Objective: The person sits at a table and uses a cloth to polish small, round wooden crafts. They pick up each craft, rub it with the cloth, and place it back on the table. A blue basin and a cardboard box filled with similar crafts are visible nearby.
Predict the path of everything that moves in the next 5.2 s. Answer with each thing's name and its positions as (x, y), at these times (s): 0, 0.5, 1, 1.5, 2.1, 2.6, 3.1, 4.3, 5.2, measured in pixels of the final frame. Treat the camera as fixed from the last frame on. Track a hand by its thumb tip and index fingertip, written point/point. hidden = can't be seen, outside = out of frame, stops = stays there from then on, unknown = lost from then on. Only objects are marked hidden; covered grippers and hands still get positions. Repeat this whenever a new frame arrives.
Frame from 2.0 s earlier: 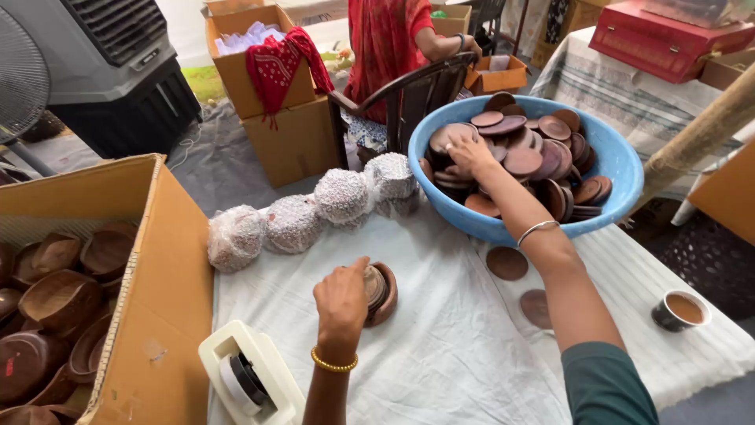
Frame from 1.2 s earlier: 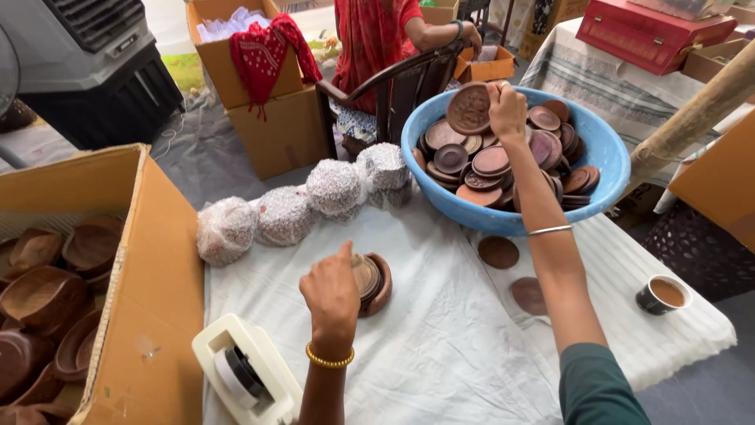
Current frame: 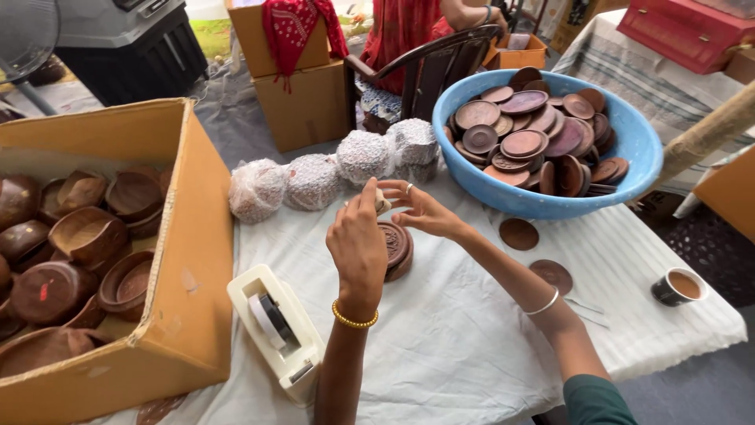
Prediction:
carved round wooden lid: (393, 243) (399, 252) (395, 223) (426, 220) (461, 252) (483, 268) stops
beige polishing cloth: (381, 202) (413, 185) (441, 186) (455, 189) (444, 199) (433, 212) (451, 197) (391, 231) (401, 222)
wooden coaster holder: (398, 263) (398, 263) (390, 239) (376, 248) (386, 251) (376, 264) (376, 264) (364, 263) (367, 255)
small stack of wooden coasters: hidden hidden hidden (382, 247) (392, 243) (396, 257) (400, 230) (452, 240) (452, 240)
round wooden coaster: hidden hidden hidden hidden hidden hidden (366, 255) (364, 247) (362, 202)
left hand: (373, 214)/(366, 179) (413, 230)/(381, 185) (410, 246)/(385, 204) (409, 261)/(393, 219) (369, 262)/(369, 209) (367, 275)/(374, 221) (382, 244)/(378, 187) (348, 279)/(351, 238) (370, 237)/(355, 185)
right hand: (391, 221)/(377, 185) (418, 185)/(412, 185) (446, 189)/(438, 190) (437, 202)/(443, 196) (455, 218)/(463, 197) (443, 227)/(450, 208) (446, 208)/(462, 199) (381, 250)/(401, 227) (387, 239)/(403, 224)

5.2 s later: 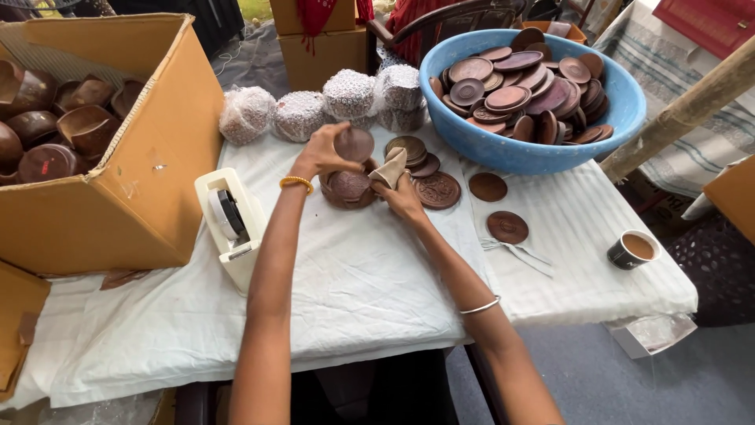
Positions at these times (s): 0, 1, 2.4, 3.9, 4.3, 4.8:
beige polishing cloth: (389, 169) (415, 146) (392, 166) (379, 162) (344, 190) (365, 166)
wooden coaster holder: (350, 191) (353, 173) (364, 191) (325, 173) stops
round wooden coaster: (354, 144) (404, 146) stops
round wooden coaster: (349, 184) (349, 184) (364, 184) (358, 186) (347, 195) (363, 193)
left hand: (357, 178)/(351, 130) (377, 196)/(369, 176) (349, 195)/(364, 171) (348, 181)/(346, 175) (340, 185)/(337, 165) (356, 185)/(365, 171)
right hand: (373, 181)/(392, 173) (404, 158)/(427, 149) (376, 178)/(404, 170) (381, 169)/(391, 136) (339, 222)/(340, 167) (370, 178)/(370, 147)

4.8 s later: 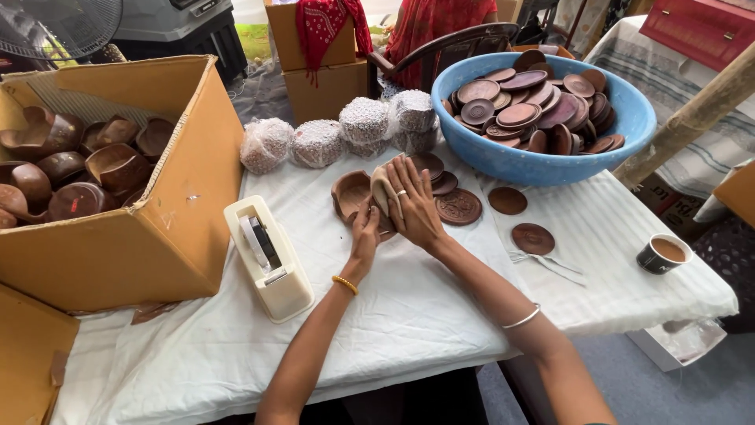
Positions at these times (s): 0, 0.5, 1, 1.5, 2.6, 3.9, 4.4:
beige polishing cloth: (382, 187) (375, 189) (371, 194) (376, 186) (377, 191) (385, 186) (367, 190)
round wooden coaster: (382, 214) (373, 209) (365, 214) (365, 212) (372, 212) (365, 205) (363, 211)
left hand: (373, 206)/(380, 192) (353, 203)/(369, 195) (349, 207)/(362, 194) (356, 208)/(364, 197) (374, 220)/(373, 192) (340, 205)/(368, 191) (339, 210)/(364, 193)
right hand: (388, 198)/(386, 168) (385, 198)/(377, 171) (369, 223)/(360, 194) (369, 217)/(362, 185) (365, 218)/(365, 184) (373, 212)/(367, 184) (360, 230)/(353, 195)

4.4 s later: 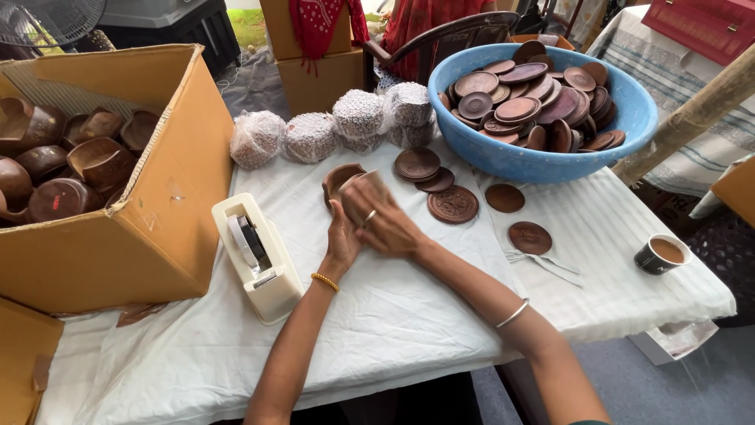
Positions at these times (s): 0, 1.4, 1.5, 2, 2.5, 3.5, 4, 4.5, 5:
beige polishing cloth: (363, 184) (366, 200) (374, 192) (368, 207) (375, 199) (369, 198) (389, 183) (378, 191) (365, 207)
round wooden coaster: (359, 205) (370, 222) (373, 216) (372, 222) (374, 216) (371, 218) (384, 205) (378, 209) (373, 220)
left hand: (335, 205)/(360, 187) (384, 234)/(384, 226) (383, 228)/(381, 204) (381, 234)/(387, 220) (381, 221)/(376, 207) (372, 226)/(374, 218) (388, 221)/(377, 203) (384, 219)/(378, 212) (374, 227)/(374, 220)
right hand: (356, 225)/(349, 190) (368, 212)/(357, 192) (381, 200)/(372, 186) (370, 215)/(358, 200) (378, 206)/(372, 191) (368, 215)/(356, 199) (395, 182)/(392, 175) (382, 194)/(377, 182) (369, 212)/(360, 199)

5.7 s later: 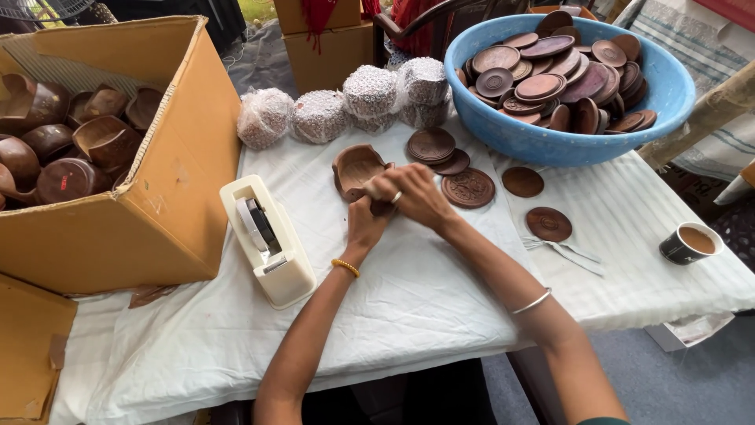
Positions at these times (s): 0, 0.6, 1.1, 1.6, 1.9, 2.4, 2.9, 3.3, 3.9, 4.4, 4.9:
beige polishing cloth: (375, 187) (384, 174) (380, 178) (386, 175) (374, 191) (398, 169) (374, 190) (403, 170) (377, 186) (400, 167) (378, 183)
round wooden coaster: (381, 203) (384, 197) (381, 197) (390, 194) (384, 204) (390, 191) (382, 204) (390, 190) (385, 202) (392, 189) (385, 201)
left hand: (395, 201)/(385, 193) (394, 204)/(387, 186) (389, 204)/(384, 194) (393, 198)/(385, 187) (385, 210)/(385, 206) (396, 201)/(390, 188) (381, 210)/(382, 202) (397, 203)/(389, 184) (391, 208)/(384, 204) (397, 201)/(390, 186) (387, 205)/(384, 199)
right hand: (384, 192)/(376, 176) (394, 179)/(389, 163) (387, 181)/(382, 170) (399, 178)/(392, 162) (385, 200)/(374, 182) (407, 170)/(404, 161) (381, 198)/(370, 181) (405, 168)/(399, 165) (383, 194)/(371, 178) (409, 168)/(406, 162) (383, 192)/(367, 178)

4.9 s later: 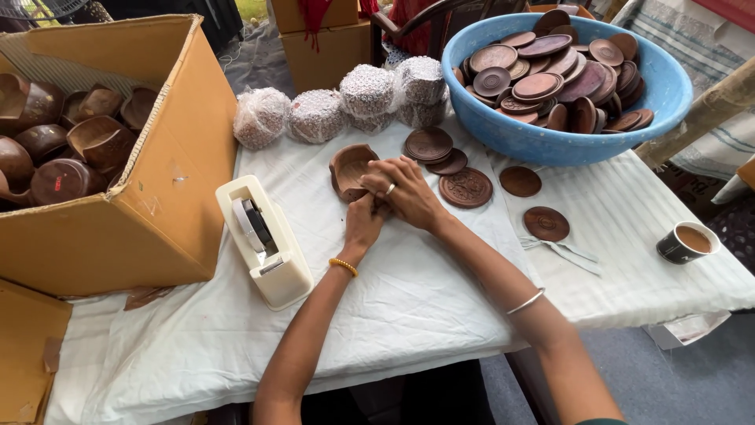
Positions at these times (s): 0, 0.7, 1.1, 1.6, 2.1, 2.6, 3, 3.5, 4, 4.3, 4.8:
beige polishing cloth: (374, 183) (385, 172) (374, 181) (366, 187) (392, 171) (378, 178) (403, 166) (373, 182) (389, 172) (390, 172) (379, 173)
round wooden coaster: (381, 201) (382, 191) (379, 200) (382, 195) (385, 189) (383, 199) (392, 185) (389, 188) (385, 191) (386, 191) (381, 197)
left hand: (384, 205)/(381, 198) (392, 199)/(384, 181) (390, 205)/(382, 200) (382, 209)/(379, 202) (396, 199)/(385, 185) (388, 198)/(384, 194) (390, 196)/(383, 181) (387, 207)/(383, 201) (394, 198)/(386, 188) (394, 196)/(384, 183) (390, 200)/(383, 195)
right hand: (379, 192)/(363, 177) (396, 180)/(390, 163) (382, 190)/(371, 174) (376, 197)/(365, 178) (399, 171)/(392, 167) (388, 190)/(372, 176) (406, 164)/(399, 160) (380, 198)/(360, 190) (396, 170)/(388, 162) (397, 172)/(392, 162) (383, 183)/(375, 170)

